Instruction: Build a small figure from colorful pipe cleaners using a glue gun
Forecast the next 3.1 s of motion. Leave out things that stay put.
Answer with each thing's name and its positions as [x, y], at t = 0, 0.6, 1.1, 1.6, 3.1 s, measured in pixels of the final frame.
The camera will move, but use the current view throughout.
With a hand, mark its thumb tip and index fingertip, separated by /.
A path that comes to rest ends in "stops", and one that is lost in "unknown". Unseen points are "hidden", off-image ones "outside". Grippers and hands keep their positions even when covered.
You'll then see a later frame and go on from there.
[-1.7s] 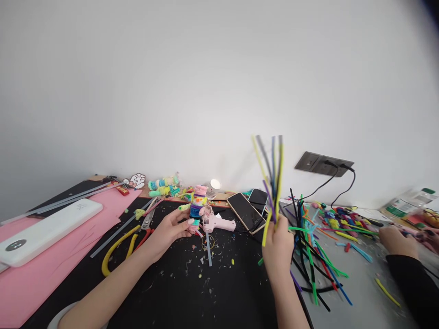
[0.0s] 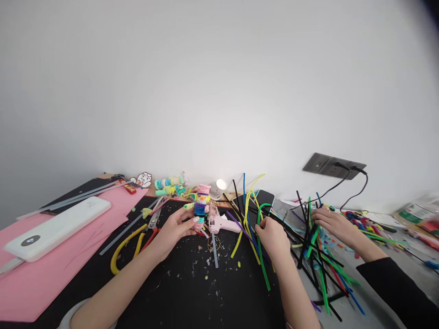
colorful pipe cleaner figure: [200, 207] [184, 207] stops
green pipe cleaner: [260, 239] [235, 222] [237, 224] [238, 226] [244, 234]
left hand: [199, 217]/[199, 207] [185, 214]/[177, 217] [192, 215]/[195, 208] [197, 219]/[199, 226] [214, 265]/[198, 265]
right hand: [260, 225]/[261, 226] [252, 218]/[247, 216] unknown

